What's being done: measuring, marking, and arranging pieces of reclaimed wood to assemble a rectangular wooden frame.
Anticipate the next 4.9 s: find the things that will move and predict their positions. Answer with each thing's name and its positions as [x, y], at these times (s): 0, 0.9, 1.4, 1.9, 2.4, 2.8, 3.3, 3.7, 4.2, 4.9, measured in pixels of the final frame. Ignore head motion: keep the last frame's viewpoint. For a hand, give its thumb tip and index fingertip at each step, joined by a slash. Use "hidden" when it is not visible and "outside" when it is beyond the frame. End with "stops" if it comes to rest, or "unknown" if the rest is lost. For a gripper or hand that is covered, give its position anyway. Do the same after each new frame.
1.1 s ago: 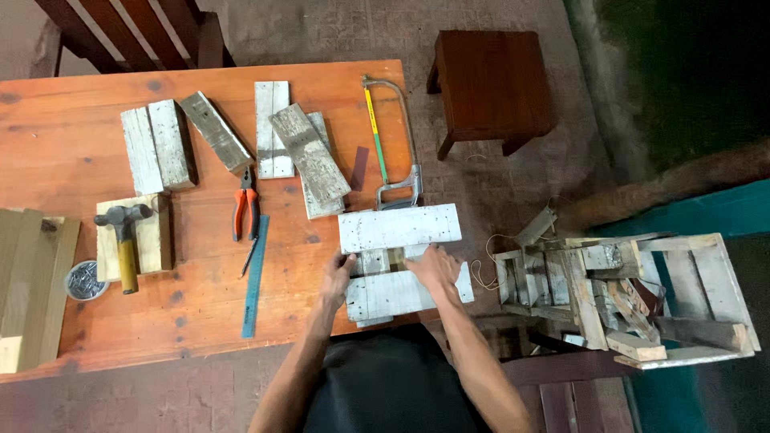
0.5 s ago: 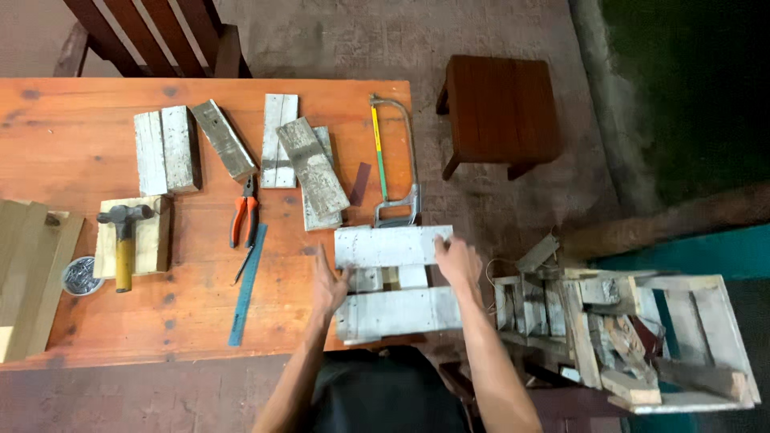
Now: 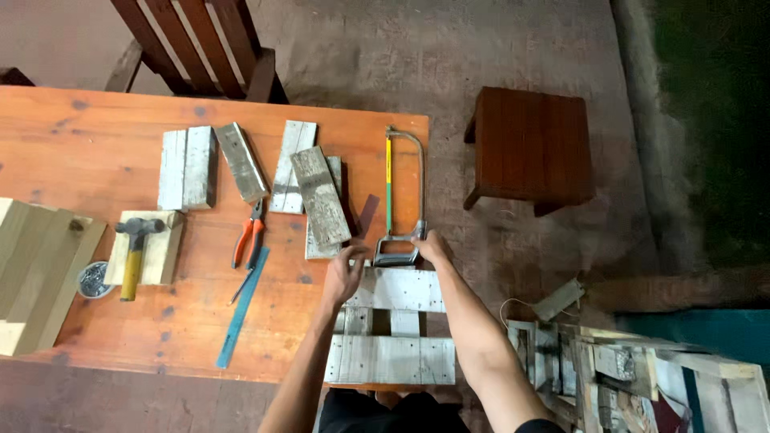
hacksaw with yellow-green blade: [404, 200] [489, 276] [493, 315] [470, 291] [472, 288] [456, 262] [462, 284] [450, 255] [447, 265] [450, 263]
left hand: [365, 252]/[368, 248] [472, 284]/[470, 295] [430, 322]/[421, 264] [423, 311]/[414, 260] [425, 315]/[415, 264] [425, 314]/[415, 265] [420, 315]/[415, 266] stops
right hand: [407, 238]/[425, 240] [474, 304]/[491, 295] [488, 326]/[480, 347] [463, 334]/[459, 368] [462, 340]/[470, 368] [446, 301]/[445, 320] [457, 330]/[452, 366] [449, 281]/[445, 301] [450, 280]/[448, 305] [454, 275]/[451, 301]

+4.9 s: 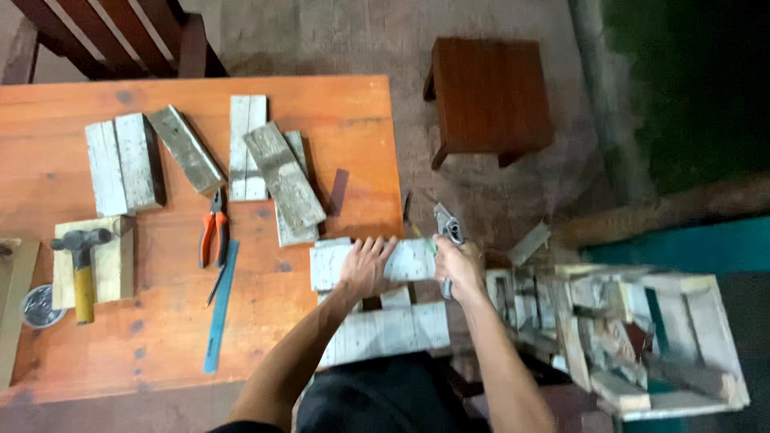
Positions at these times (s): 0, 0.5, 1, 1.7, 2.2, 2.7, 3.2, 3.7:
hacksaw with yellow-green blade: [436, 226] [436, 244] [435, 234] [438, 236] [442, 234] [440, 226] [443, 234] [441, 247]
left hand: [402, 283]/[395, 236] [403, 289]/[397, 241] [403, 292]/[394, 245] [403, 289]/[399, 241] [400, 285]/[397, 240] [400, 272]/[400, 236] [395, 362]/[394, 363] [395, 361]/[384, 364]
right hand: [439, 237]/[439, 263] [435, 259]/[438, 290] [430, 236]/[435, 265] [439, 246]/[442, 270] [443, 244]/[442, 263] [442, 237]/[442, 248] [441, 246]/[442, 255] [441, 258]/[443, 268]

